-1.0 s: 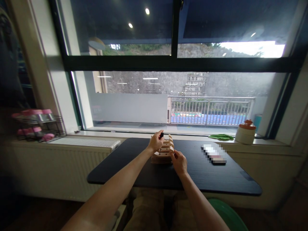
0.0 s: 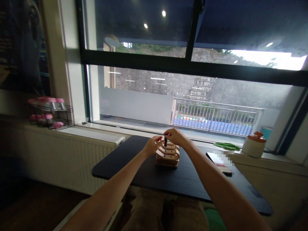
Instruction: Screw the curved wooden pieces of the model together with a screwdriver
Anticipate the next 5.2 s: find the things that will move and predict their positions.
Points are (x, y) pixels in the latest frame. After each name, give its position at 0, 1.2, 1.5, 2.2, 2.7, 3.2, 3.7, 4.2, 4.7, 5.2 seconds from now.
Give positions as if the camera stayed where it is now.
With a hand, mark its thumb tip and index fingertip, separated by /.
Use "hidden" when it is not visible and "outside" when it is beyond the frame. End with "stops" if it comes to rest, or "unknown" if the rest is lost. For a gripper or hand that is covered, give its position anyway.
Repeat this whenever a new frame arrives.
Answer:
left hand: (163, 141)/(163, 139) (163, 161)/(164, 153) stops

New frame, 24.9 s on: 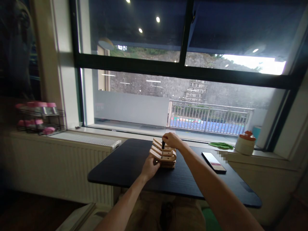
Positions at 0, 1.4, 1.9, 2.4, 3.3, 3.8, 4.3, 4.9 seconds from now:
left hand: (159, 162)/(160, 155) (159, 162)/(160, 156) (159, 162)/(160, 156) (159, 162)/(160, 155) (159, 162)/(160, 156) (151, 148)/(150, 142) (164, 145)/(164, 139) (164, 139)/(164, 138)
right hand: (164, 138)/(163, 140) (165, 138)/(165, 140) (164, 139)/(161, 140) (162, 140)/(165, 142) (164, 140)/(163, 142) (162, 138)/(163, 142) (167, 136)/(167, 141) (171, 158)/(171, 158)

